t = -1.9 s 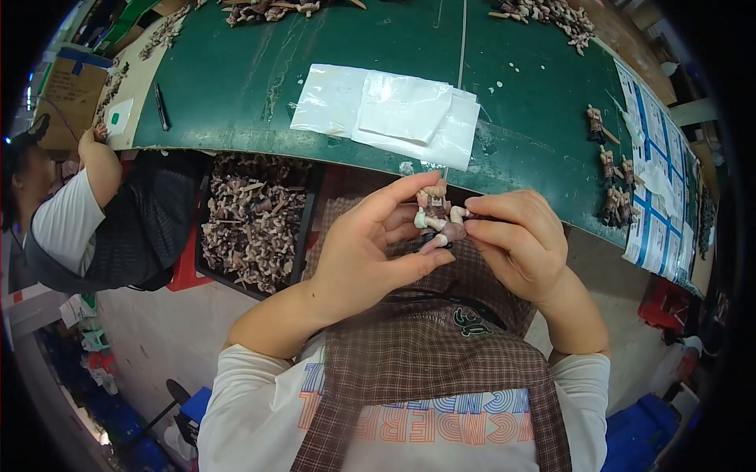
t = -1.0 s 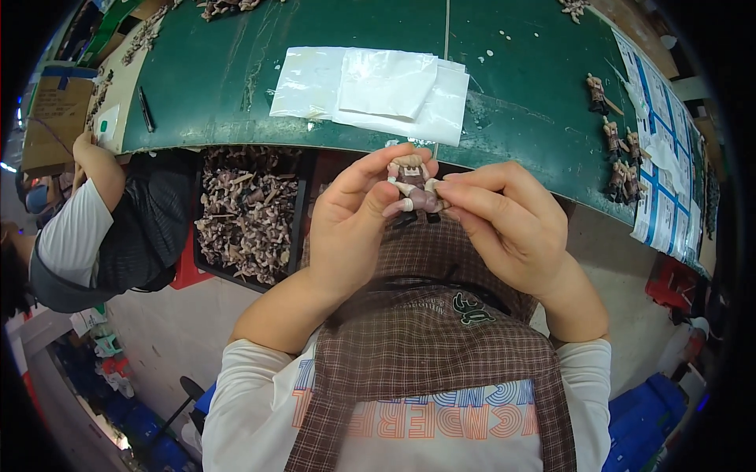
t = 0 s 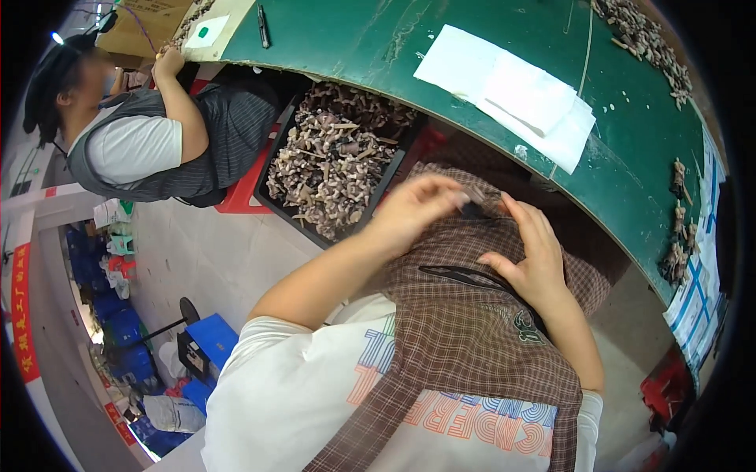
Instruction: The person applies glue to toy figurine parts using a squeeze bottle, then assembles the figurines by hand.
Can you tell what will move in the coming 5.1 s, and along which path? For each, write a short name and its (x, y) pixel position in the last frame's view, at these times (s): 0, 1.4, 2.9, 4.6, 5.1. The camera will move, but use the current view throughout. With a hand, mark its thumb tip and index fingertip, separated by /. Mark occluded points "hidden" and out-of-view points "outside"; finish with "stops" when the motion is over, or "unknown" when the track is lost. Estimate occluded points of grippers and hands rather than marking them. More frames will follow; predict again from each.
toy figurine body with tan sword: (679, 179) (679, 177) (510, 166) (551, 175) (535, 212)
mauve and cream figurine limb piece: hidden (671, 96) (539, 89) (539, 193) (530, 201)
left hand: (452, 192)/(457, 184) (665, 188)/(677, 150) (498, 204)/(510, 135) (524, 175)/(533, 149) (511, 196)/(530, 189)
right hand: (491, 246)/(505, 203) (675, 112)/(681, 108) (561, 107)/(567, 106) (560, 226)/(565, 190) (537, 234)/(550, 203)

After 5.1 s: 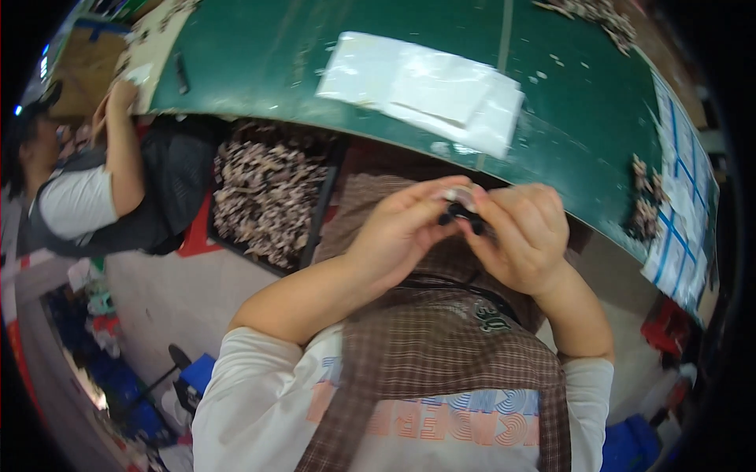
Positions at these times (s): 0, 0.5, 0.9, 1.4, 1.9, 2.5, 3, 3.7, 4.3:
toy figurine body with tan sword: (459, 209) (304, 141) hidden hidden hidden hidden hidden hidden hidden
mauve and cream figurine limb piece: (458, 195) (306, 134) hidden hidden hidden hidden hidden hidden hidden
toy figurine body with tan sword: (640, 175) (640, 175) (612, 159) (572, 142) (566, 158) (541, 237) (451, 230) (417, 180) (462, 196)
mauve and cream figurine limb piece: hidden hidden hidden hidden (602, 59) (582, 95) (445, 68) (490, 89) (480, 223)
left hand: (437, 194)/(459, 181) (305, 147)/(301, 137) (299, 164)/(303, 152) (571, 185)/(598, 130) (549, 189)/(568, 134) (529, 272)/(550, 211) (443, 269)/(459, 191) (424, 215)/(419, 140) (457, 245)/(466, 158)
right hand: (473, 227)/(478, 194) (452, 243)/(452, 217) (609, 194)/(626, 171) (609, 74)/(611, 58) (602, 70)/(597, 54) (598, 121)/(596, 105) (470, 87)/(476, 86) (506, 120)/(507, 109) (498, 232)/(501, 216)

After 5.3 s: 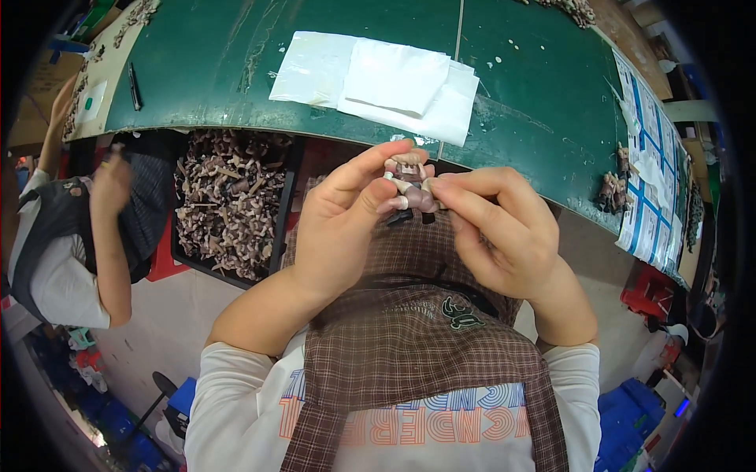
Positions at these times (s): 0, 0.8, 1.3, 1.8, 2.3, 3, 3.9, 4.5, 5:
toy figurine body with tan sword: (409, 181) (355, 204) hidden hidden hidden hidden hidden hidden hidden
mauve and cream figurine limb piece: (417, 198) (355, 196) hidden hidden hidden hidden hidden hidden hidden
toy figurine body with tan sword: (608, 192) (608, 192) (608, 192) (585, 174) (473, 201) (437, 243) (444, 239) (429, 217) (405, 211)
mauve and cream figurine limb piece: hidden hidden hidden hidden hidden (542, 113) (533, 126) (514, 94) (397, 64)
toy figurine body with tan sword: hidden hidden hidden hidden hidden (522, 94) (546, 72) stops
left hand: (393, 182)/(406, 141) (337, 197)/(340, 186) (209, 165)/(197, 154) (421, 238)/(431, 218) (484, 234)/(484, 163) (424, 277)/(453, 215) (438, 277)/(457, 207) (427, 257)/(439, 182) (407, 249)/(411, 172)
right hand: (443, 222)/(439, 183) (401, 249)/(402, 201) (475, 228)/(478, 216) (569, 201)/(591, 156) (527, 37)/(524, 18) (581, 139)/(565, 113) (550, 134)/(535, 117) (524, 118)/(524, 98) (423, 77)/(423, 69)

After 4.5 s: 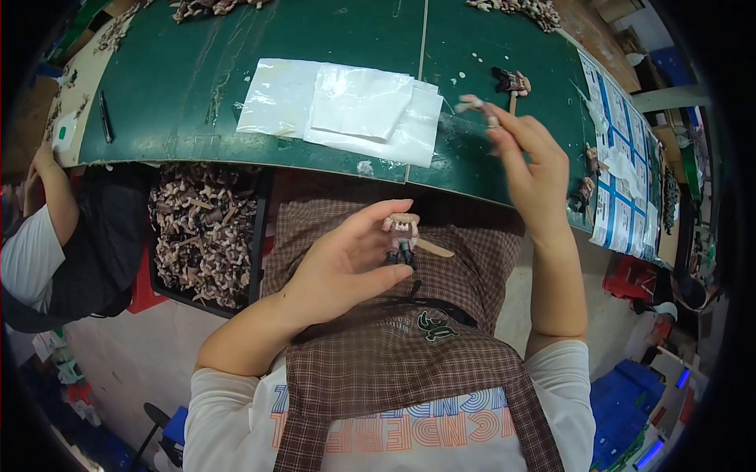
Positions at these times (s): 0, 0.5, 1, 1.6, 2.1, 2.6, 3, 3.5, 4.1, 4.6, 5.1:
toy figurine body with tan sword: (402, 238) (377, 235) (371, 214) (396, 215) (408, 223) (400, 233) (399, 224) (396, 234) (389, 215) (393, 229) (358, 232)
mauve and cream figurine limb piece: (480, 109) (362, 88) (370, 91) (419, 246) (426, 249) (411, 260) (411, 250) (411, 265) (391, 220) (389, 218) (368, 234)
left hand: (403, 278)/(410, 203) (382, 272)/(381, 197) (378, 259)/(370, 169) (403, 264)/(390, 172) (416, 288)/(404, 184) (377, 262)/(398, 203) (380, 249)/(398, 188) (380, 281)/(387, 198) (367, 210)/(382, 177) (370, 213)/(388, 196) (333, 226)/(355, 205)
right hand: (491, 132)/(490, 112) (388, 99)/(389, 91) (397, 102)/(396, 90) (439, 252)/(439, 236) (448, 253)/(447, 239) (445, 266)/(438, 247) (444, 256)/(438, 238) (436, 257)/(432, 238) (406, 248)/(407, 210) (406, 240)/(404, 206) (396, 271)/(402, 208)

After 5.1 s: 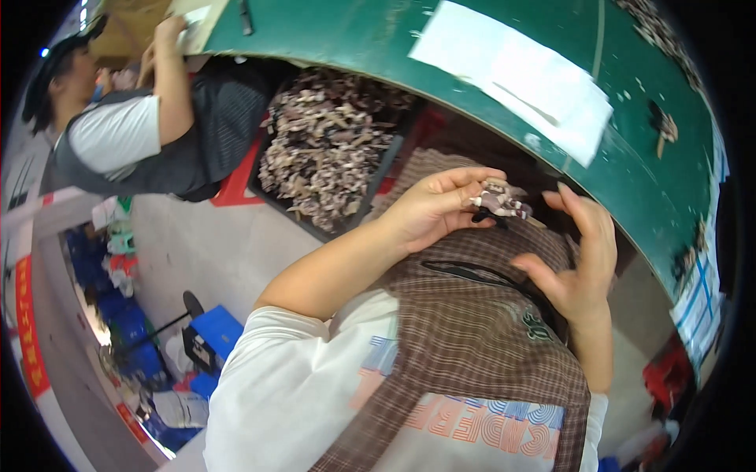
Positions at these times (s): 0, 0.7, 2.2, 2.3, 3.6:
toy figurine body with tan sword: (493, 201) (303, 67) hidden hidden hidden
toy figurine body with tan sword: (683, 267) (683, 267) (675, 246) (672, 239) (547, 247)
left hand: (473, 185)/(495, 173) (307, 66)/(304, 67) (468, 243)/(478, 222) (491, 242)/(506, 218) (527, 278)/(560, 227)
right hand: (521, 252)/(556, 191) (507, 265)/(512, 240) (654, 247)/(687, 229) (645, 250)/(681, 225) (689, 130)/(696, 129)

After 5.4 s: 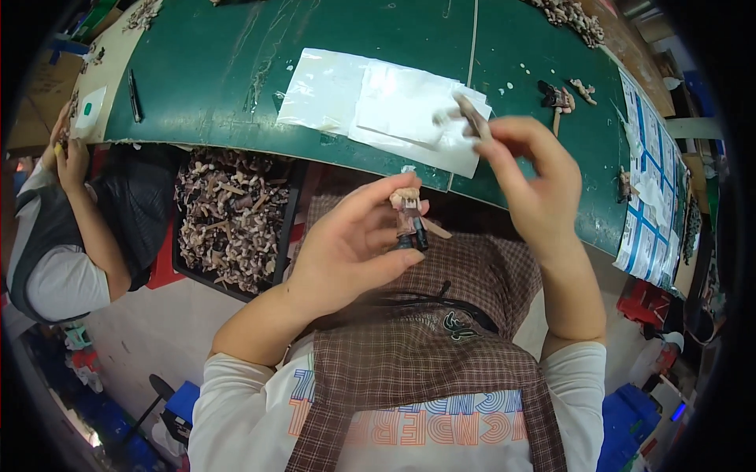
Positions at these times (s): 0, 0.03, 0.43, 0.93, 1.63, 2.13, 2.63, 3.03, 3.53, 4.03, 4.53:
toy figurine body with tan sword: (409, 217) (411, 217) (445, 227) (458, 248) (433, 220) (435, 242) (435, 254) (324, 236) hidden hidden hidden
mauve and cream figurine limb piece: (468, 117) (469, 134) (464, 255) (470, 276) (436, 232) (434, 228) (433, 243) (324, 228) hidden hidden hidden
toy figurine body with tan sword: (624, 185) (624, 185) (624, 185) (624, 185) (624, 185) (624, 185) (624, 185) (624, 185) (624, 185) (624, 185) (609, 192)
left hand: (408, 265)/(411, 178) (411, 264)/(412, 175) (442, 279)/(450, 185) (445, 291)/(460, 205) (417, 217)/(432, 186) (418, 225)/(440, 213) (418, 235)/(450, 219) (314, 232)/(324, 204) (231, 136)/(222, 133) (286, 203)/(267, 178) (505, 277)/(521, 234)
right hand: (478, 142)/(482, 132) (483, 162)/(488, 151) (485, 260)/(487, 249) (488, 284)/(490, 265) (460, 256)/(463, 226) (449, 257)/(455, 224) (444, 265)/(460, 225) (433, 287)/(437, 249) (419, 301)/(415, 282) (582, 184)/(590, 174) (595, 205)/(616, 179)

